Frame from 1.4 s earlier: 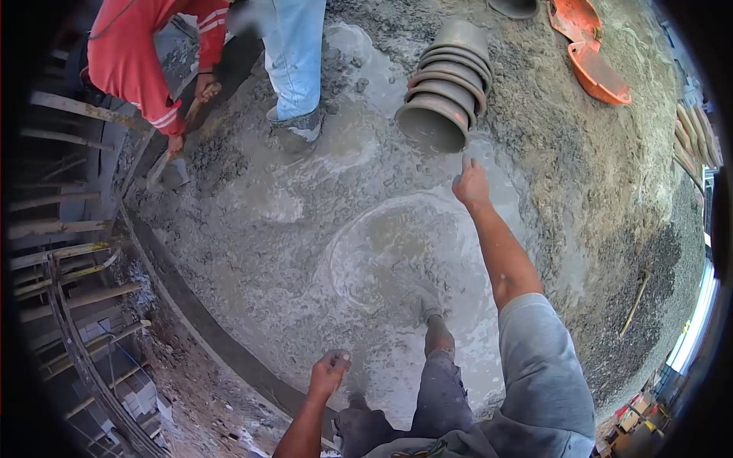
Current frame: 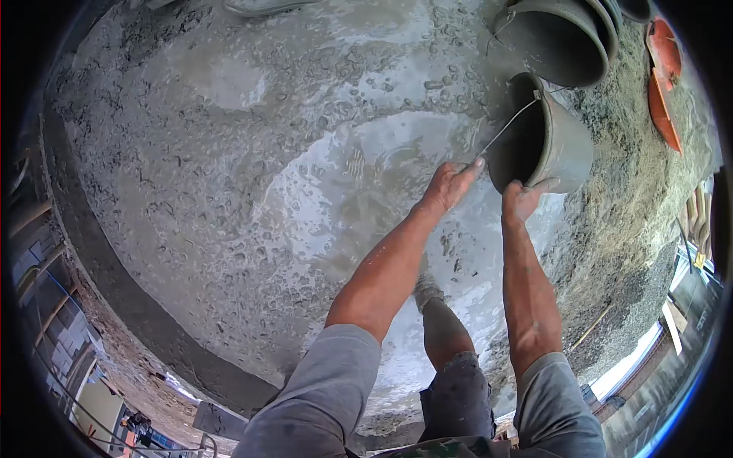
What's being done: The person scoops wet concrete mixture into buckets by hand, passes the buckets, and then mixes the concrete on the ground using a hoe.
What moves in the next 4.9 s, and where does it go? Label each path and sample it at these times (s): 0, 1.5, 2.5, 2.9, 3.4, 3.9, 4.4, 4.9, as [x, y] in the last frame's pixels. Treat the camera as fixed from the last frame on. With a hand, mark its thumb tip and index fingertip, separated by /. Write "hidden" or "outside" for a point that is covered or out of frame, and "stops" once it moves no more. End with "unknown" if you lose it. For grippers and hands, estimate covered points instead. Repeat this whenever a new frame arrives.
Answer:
grey cement-coated bucket: [538, 140] [197, 381] hidden hidden hidden hidden hidden hidden
grey cement-coated bucket: hidden hidden hidden hidden hidden [629, 23] [580, 191] [362, 52]
left hand: [480, 158]/[473, 181] [230, 413]/[243, 414] unknown
right hand: [517, 183]/[558, 181] [305, 322]/[309, 315] unknown

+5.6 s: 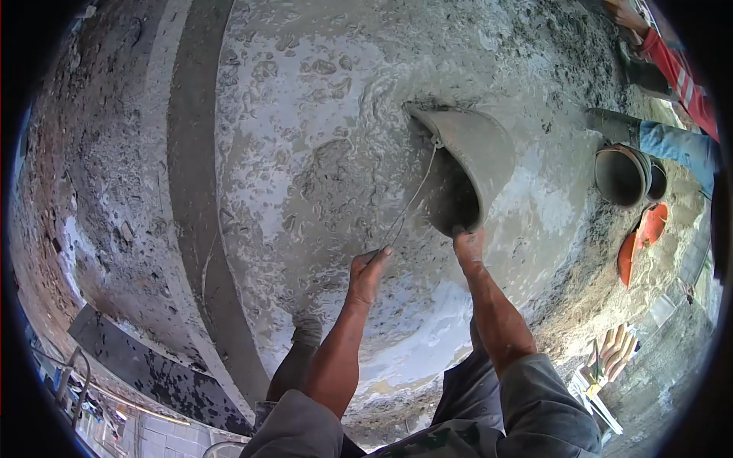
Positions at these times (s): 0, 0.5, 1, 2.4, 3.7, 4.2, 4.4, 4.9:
grey cement-coated bucket: [464, 166] [364, 285] outside hidden hidden hidden hidden hidden
cement-coated orange bucket with yellow handle: [621, 175] [621, 175] [621, 175] [621, 175] [605, 208] [510, 283] [480, 345] [403, 411]
left hand: [386, 248]/[386, 265] [323, 339]/[330, 350] outside unknown
right hand: [456, 223]/[462, 209] [388, 269]/[394, 248] [418, 325]/[415, 310] [513, 444]/[511, 444] [650, 212]/[650, 209] [582, 376]/[576, 352] [534, 389]/[567, 327] [418, 429]/[413, 425]

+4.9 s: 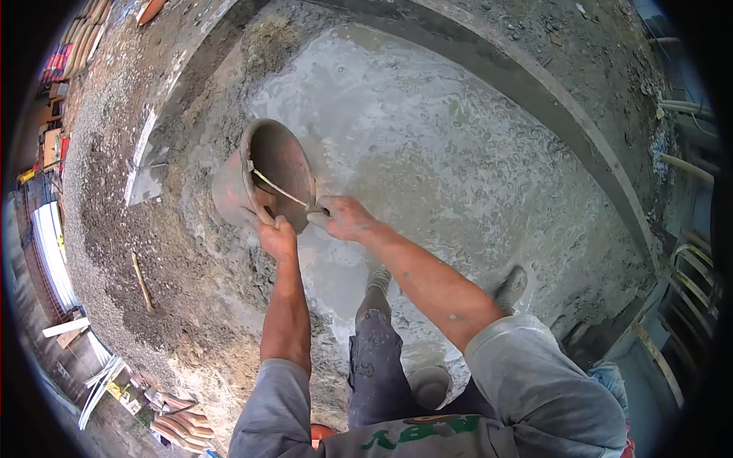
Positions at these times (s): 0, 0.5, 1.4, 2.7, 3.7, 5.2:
cement-coated orange bucket with yellow handle: [265, 177] [329, 201] [553, 249] hidden hidden hidden
cement-coated orange bucket with wire handle: [429, 386] [429, 386] [429, 386] [429, 386] [429, 386] [311, 207]
left hand: [278, 220]/[248, 204] [373, 233]/[351, 222] [414, 312]/[395, 292] [506, 382]/[492, 363] [519, 382]/[517, 368] [262, 263]/[257, 262]
right hand: [316, 215]/[320, 206] [425, 200]/[420, 198] [603, 272]/[599, 259] unknown

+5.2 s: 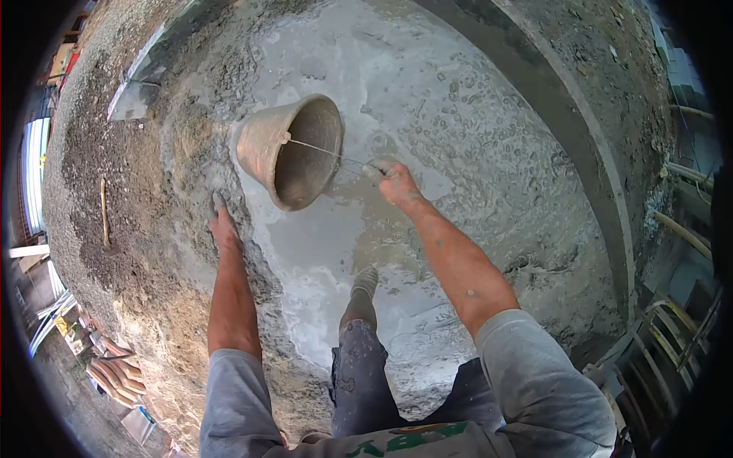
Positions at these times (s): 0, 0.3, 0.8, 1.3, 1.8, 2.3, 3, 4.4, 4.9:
cement-coated orange bucket with wire handle: [289, 151] [327, 177] [449, 199] [579, 267] hidden hidden hidden hidden hidden
cement-coated orange bucket: hidden hidden hidden hidden hidden hidden hidden [375, 427] [404, 415]
left hand: [218, 198]/[214, 198] [283, 159]/[276, 161] [427, 193]/[403, 194] [507, 234]/[486, 226] [395, 278]/[373, 272] [606, 299]/[591, 285] [417, 316]/[404, 316] [429, 395]/[428, 383] [406, 392]/[403, 379]
right hand: [366, 170]/[364, 170] [412, 186]/[408, 194] [529, 232]/[530, 243] [613, 296]/[608, 296] unknown

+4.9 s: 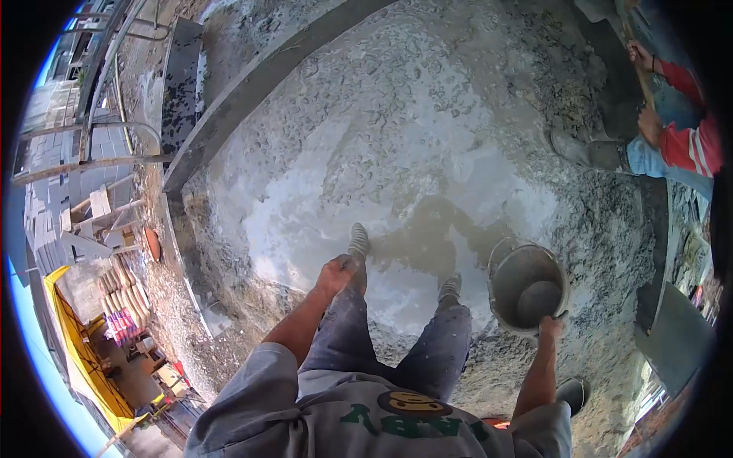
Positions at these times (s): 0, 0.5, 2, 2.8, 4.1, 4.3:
cement-coated orange bucket: [528, 289] [289, 203] [245, 223] [270, 200] outside outside
grey bucket with orange patches: hidden hidden [248, 234] [267, 232] stops
left hand: [356, 264]/[354, 259] [273, 280]/[278, 281] [249, 246]/[247, 248] [261, 224]/[270, 225] [268, 162]/[272, 167] [229, 247]/[238, 256]
right hand: [548, 320]/[567, 312] [308, 216]/[311, 219] [243, 206]/[249, 200] [287, 155]/[293, 152] outside outside

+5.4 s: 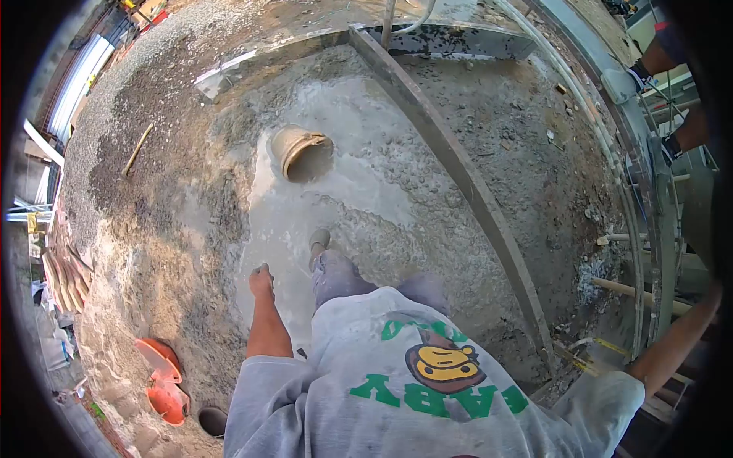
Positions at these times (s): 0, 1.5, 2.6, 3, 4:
grey bucket with orange patches: [307, 158] [361, 191] [329, 229] [270, 197] [391, 263]
left hand: [264, 264]/[267, 270] [318, 166]/[312, 163] [302, 216]/[304, 226] [256, 188]/[248, 191] [368, 247]/[358, 243]

